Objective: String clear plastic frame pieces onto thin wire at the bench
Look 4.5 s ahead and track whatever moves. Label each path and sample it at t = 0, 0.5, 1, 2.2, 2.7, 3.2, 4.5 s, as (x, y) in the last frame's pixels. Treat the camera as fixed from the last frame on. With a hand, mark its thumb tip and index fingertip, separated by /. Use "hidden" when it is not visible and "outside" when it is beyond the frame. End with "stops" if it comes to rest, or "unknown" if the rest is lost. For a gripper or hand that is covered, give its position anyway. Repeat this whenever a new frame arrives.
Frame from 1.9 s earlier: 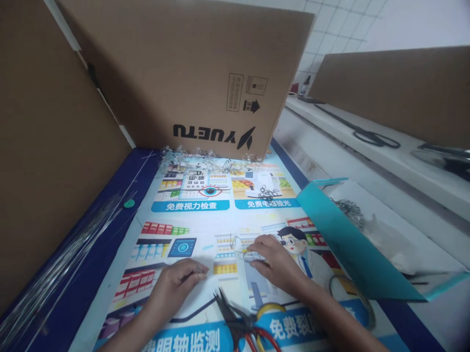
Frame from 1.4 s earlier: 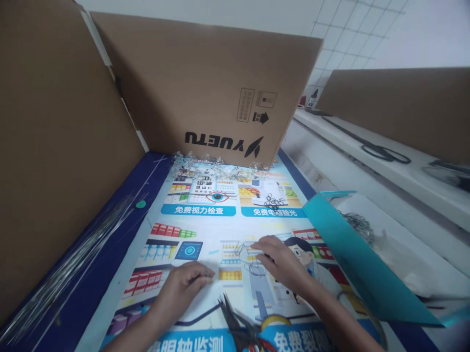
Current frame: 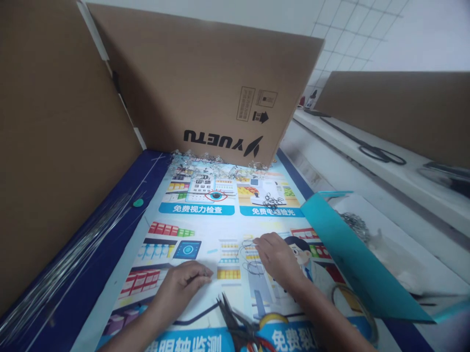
right hand: (259, 246)/(253, 246) (259, 248)/(248, 245) (262, 246)/(249, 241) (270, 257)/(261, 262) (275, 267)/(263, 269) (253, 259)/(246, 242) (239, 208)/(230, 207)

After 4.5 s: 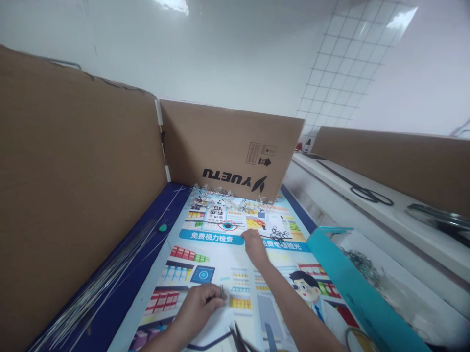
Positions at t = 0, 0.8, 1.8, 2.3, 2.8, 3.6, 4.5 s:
bundle of short metal wires: (222, 291) (222, 293) (226, 292) (225, 294) (225, 293) (223, 293) (231, 298)
left hand: (221, 301)/(223, 308) (222, 300)/(223, 308) (220, 300)/(226, 306) (222, 302)/(228, 306) (221, 301)/(225, 309) (220, 301)/(224, 312) (232, 307)/(232, 323)
right hand: (248, 238)/(240, 237) (247, 239)/(245, 241) (230, 287)/(223, 289) (229, 286)/(227, 295) (231, 282)/(225, 284) (227, 291)/(219, 286) (233, 284)/(231, 292)

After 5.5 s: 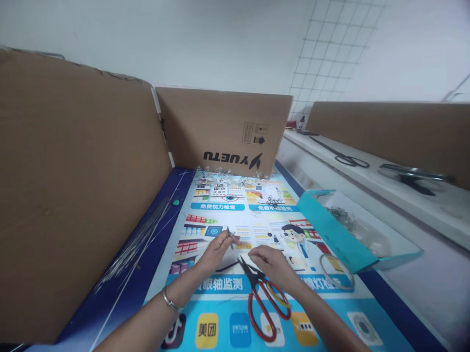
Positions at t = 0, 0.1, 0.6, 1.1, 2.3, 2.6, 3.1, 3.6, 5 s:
red-handled scissors: (258, 291) (258, 291) (258, 291) (258, 291) (258, 291) (258, 291) (260, 295) (263, 301) (274, 293)
yellow-handled pliers: (267, 281) (267, 281) (267, 281) hidden hidden hidden (277, 278) (281, 267) (281, 267)
bundle of short metal wires: (230, 237) (228, 235) (241, 244) hidden (230, 236) (231, 244) (226, 240) (230, 241) (232, 246)
left hand: (234, 237)/(239, 243) (232, 236)/(238, 241) (242, 245)/(244, 258) (224, 228)/(229, 231) (230, 238)/(234, 240) (230, 238)/(233, 242) (228, 236)/(231, 241) (231, 237)/(232, 244) (234, 242)/(234, 248)
right hand: (254, 257)/(249, 260) (254, 261)/(250, 267) (241, 246)/(240, 253) (236, 232)/(235, 239) (234, 242)/(229, 247) (248, 261)/(246, 251) (271, 304)/(265, 276) (276, 308)/(265, 282) (292, 284)/(286, 285)

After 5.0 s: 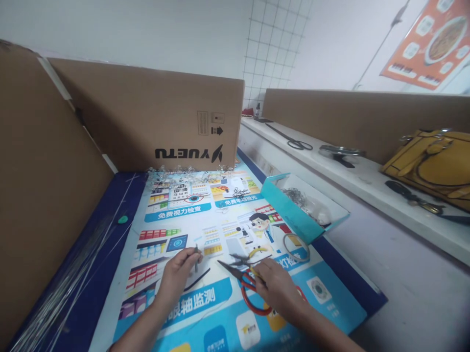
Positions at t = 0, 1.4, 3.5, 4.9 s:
red-handled scissors: (248, 283) hidden (315, 220) (313, 220)
bundle of short metal wires: (197, 258) (262, 242) hidden hidden
left hand: (198, 253)/(200, 260) (258, 243)/(262, 249) (311, 203)/(306, 202) (314, 184)/(312, 188)

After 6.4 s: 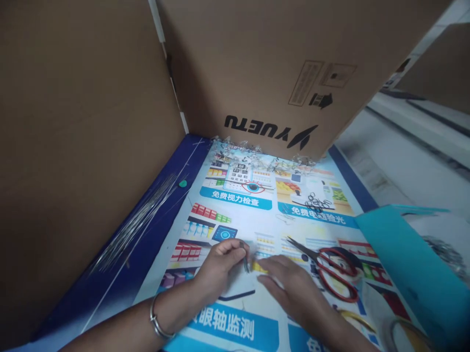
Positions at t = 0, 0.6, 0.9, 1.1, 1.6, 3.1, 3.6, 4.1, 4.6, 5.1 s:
bundle of short metal wires: (248, 259) (246, 257) (248, 253) (254, 241) (239, 249) (251, 257) stops
left hand: (246, 250)/(247, 251) (244, 250)/(246, 255) (246, 249)/(247, 247) (246, 250)/(249, 243) (244, 251)/(248, 257) (254, 263)/(249, 276) (253, 262)/(247, 274) (256, 265)/(251, 278) stops
right hand: (264, 276)/(256, 265) (248, 265)/(246, 276) (253, 259)/(253, 272) (257, 253)/(255, 267) (248, 271)/(248, 279) (256, 257)/(261, 268) (257, 258)/(260, 265) (260, 258)/(261, 261) (259, 255)/(262, 264) (260, 258)/(264, 266)

